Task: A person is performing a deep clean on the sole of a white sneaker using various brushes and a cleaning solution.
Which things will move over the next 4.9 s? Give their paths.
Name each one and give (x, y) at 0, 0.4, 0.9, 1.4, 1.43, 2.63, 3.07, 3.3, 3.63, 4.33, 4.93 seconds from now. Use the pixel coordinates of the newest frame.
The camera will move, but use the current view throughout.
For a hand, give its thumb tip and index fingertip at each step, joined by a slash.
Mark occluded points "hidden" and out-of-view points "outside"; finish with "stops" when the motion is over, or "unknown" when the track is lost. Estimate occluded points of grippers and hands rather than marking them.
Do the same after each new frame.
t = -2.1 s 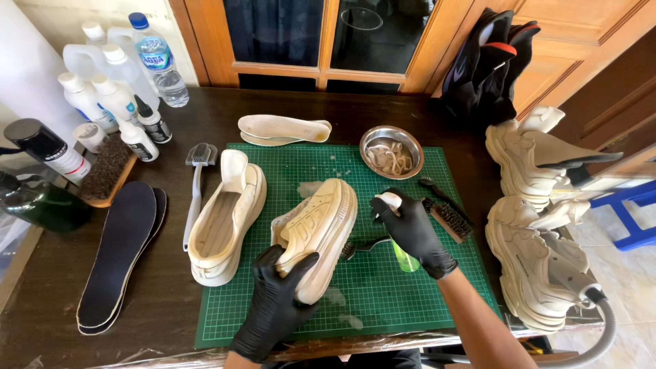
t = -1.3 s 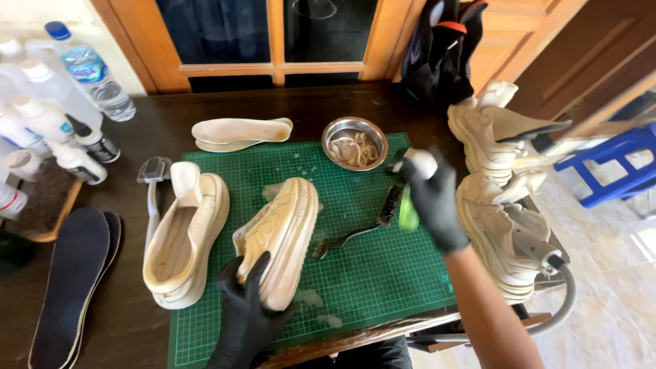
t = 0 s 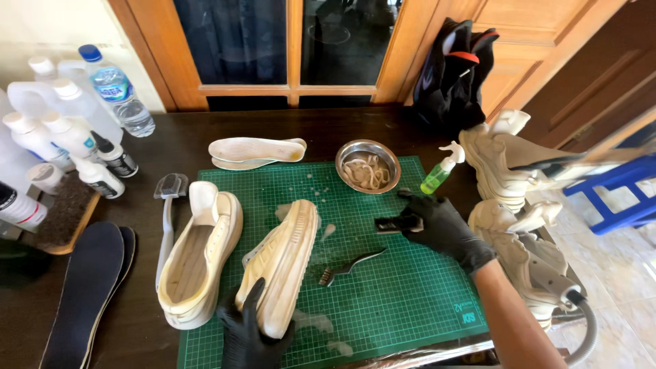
cream-white sneaker: (280, 264) (280, 258) (281, 259) (288, 261) (287, 260) (291, 259) (293, 262) (294, 261) (299, 262) (290, 262) (289, 255)
small wooden block brush: (398, 224) (384, 157) (366, 155) (359, 202) (354, 213) (314, 242) (313, 239) (316, 222) (323, 203) (311, 249) (290, 300)
left hand: (259, 277)/(295, 212) (290, 318)/(257, 278) (289, 315)/(259, 279) (293, 323)/(269, 280) (296, 325)/(271, 281) (302, 331)/(284, 292) (303, 329)/(274, 281) (303, 329)/(277, 280) (305, 331)/(278, 281) (301, 326)/(272, 277) (301, 331)/(265, 272)
right hand: (409, 228)/(406, 214) (383, 164)/(387, 155) (371, 157)/(365, 145) (358, 204)/(356, 195) (357, 214)/(355, 202) (308, 258)/(306, 238) (306, 254)/(303, 240) (309, 231)/(310, 213) (315, 215)/(316, 201) (305, 261)/(298, 245) (284, 283)/(281, 277)

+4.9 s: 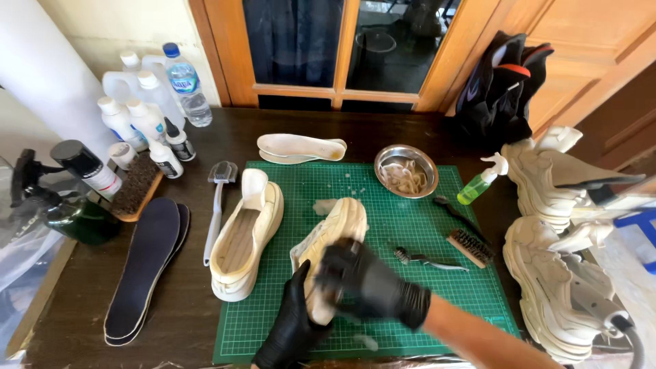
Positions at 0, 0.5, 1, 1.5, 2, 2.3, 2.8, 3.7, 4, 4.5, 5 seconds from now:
cream-white sneaker: (326, 249) (327, 255) (326, 253) (331, 254) (345, 251) (338, 260) (385, 220) (376, 253) (370, 256) (369, 258) (361, 253)
small wooden block brush: (330, 287) (348, 271) (355, 235) (372, 200) (379, 243) (382, 256) (431, 236) (419, 236) (408, 238) (405, 240) (398, 255)
left hand: (332, 323)/(304, 262) (331, 319)/(308, 264) (331, 320)/(308, 269) (331, 319)/(309, 270) (333, 243)/(330, 225) (370, 213)/(349, 221) (388, 212)/(367, 163) (380, 260)/(364, 238) (382, 262)/(357, 236) (379, 261)/(361, 237) (372, 263)/(352, 237)
right hand: (325, 271)/(323, 265) (343, 290)/(340, 261) (350, 261)/(351, 241) (360, 215)/(363, 198) (365, 263)/(378, 225) (370, 277)/(384, 240) (404, 261)/(431, 226) (412, 248)/(412, 215) (401, 245)/(404, 220) (392, 255)/(397, 224) (391, 254)/(393, 218)

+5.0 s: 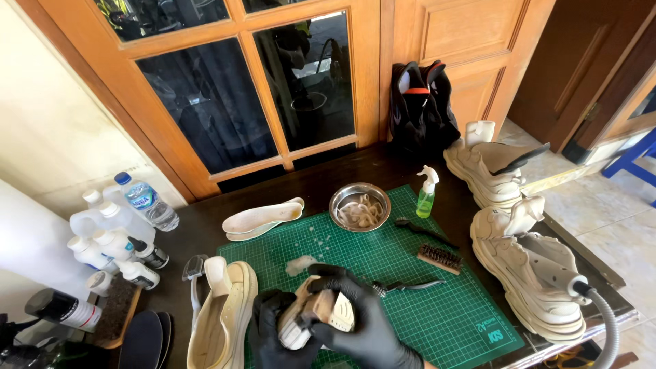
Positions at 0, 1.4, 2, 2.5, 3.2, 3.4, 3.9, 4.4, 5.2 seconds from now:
small wooden block brush: (321, 306) (324, 274) (321, 277) (316, 292) (322, 270) (310, 282) (308, 292) (330, 282) (321, 280)
left hand: (318, 318)/(290, 300) (312, 317)/(284, 304) (311, 318)/(281, 303) (308, 320)/(279, 307) (304, 321)/(278, 307) (308, 322)/(281, 306) (304, 320)/(284, 299) (316, 317)/(287, 299) (314, 322)/(285, 306)
right hand: (311, 309)/(311, 274) (315, 280)/(314, 268) (309, 289)/(310, 270) (309, 295)/(310, 272) (312, 275)/(311, 269) (295, 298)/(296, 265) (295, 321)/(292, 280) (323, 288)/(317, 262) (307, 301)/(309, 278)

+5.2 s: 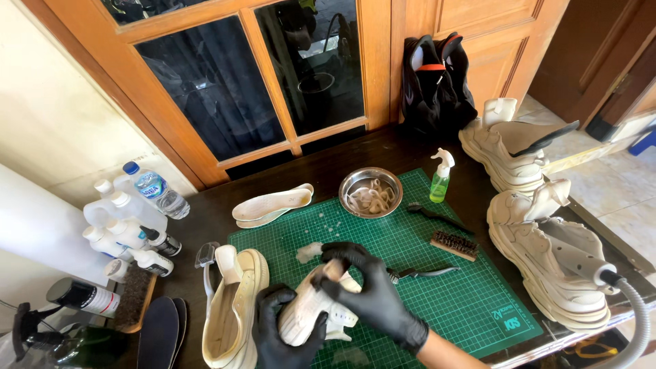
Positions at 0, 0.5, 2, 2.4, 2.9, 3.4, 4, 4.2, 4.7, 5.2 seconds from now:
small wooden block brush: (329, 274) (332, 270) (336, 266) (339, 262) (339, 258) (335, 261) (341, 265) (340, 264) (338, 258) (340, 254)
left hand: (323, 315)/(293, 299) (321, 313)/(289, 298) (315, 320)/(285, 306) (314, 320)/(284, 305) (313, 321)/(282, 305) (313, 321)/(283, 306) (309, 320)/(281, 309) (309, 322)/(279, 306) (310, 323)/(285, 305) (310, 322)/(286, 303)
right hand: (315, 296)/(316, 271) (317, 284)/(318, 264) (337, 265)/(327, 258) (340, 259)/(333, 253) (344, 256)/(341, 248) (335, 261)/(328, 260) (334, 262)/(332, 256) (336, 261)/(333, 260) (330, 259)/(325, 256) (333, 260)/(327, 255)

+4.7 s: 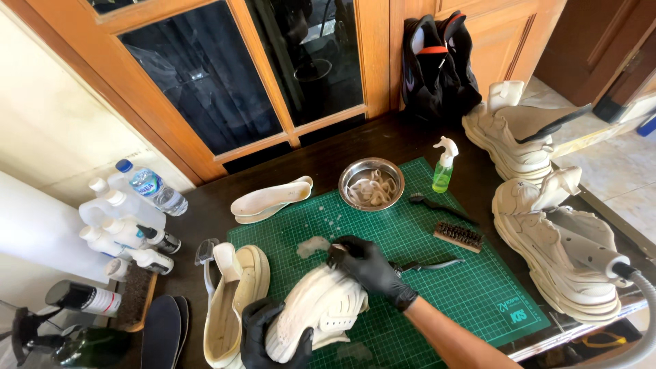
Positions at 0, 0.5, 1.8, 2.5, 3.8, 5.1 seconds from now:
small wooden block brush: (337, 254) (339, 251) (344, 262) (337, 268) (335, 274) (323, 290)
right hand: (328, 256)/(324, 252) (332, 257)/(326, 251) (339, 260)/(337, 260) (334, 268)/(329, 261) (337, 279)/(347, 256) (314, 292)/(312, 270)

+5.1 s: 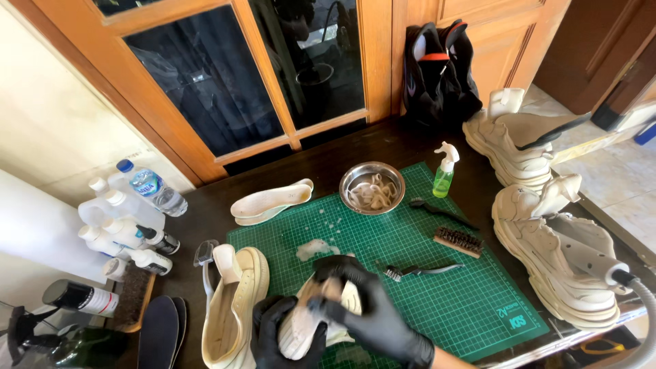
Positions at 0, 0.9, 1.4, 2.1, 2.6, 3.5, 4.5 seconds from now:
cream-white sneaker: (310, 318) (319, 309) (315, 313) (322, 308) (323, 308) (307, 321) (320, 314)
small wooden block brush: (327, 293) (341, 274) (324, 294) (349, 255) (344, 271) (321, 304) (348, 262)
left hand: (323, 320)/(294, 303) (325, 321)/(298, 302) (321, 315)/(304, 293) (326, 320)/(300, 299) (329, 319)/(304, 295) (317, 316)/(297, 299) (312, 331)/(286, 310)
right hand: (319, 294)/(317, 273) (337, 272)/(328, 264) (310, 316)/(303, 283) (350, 254)/(341, 245) (338, 274)/(335, 261) (313, 308)/(312, 285) (338, 264)/(334, 265)

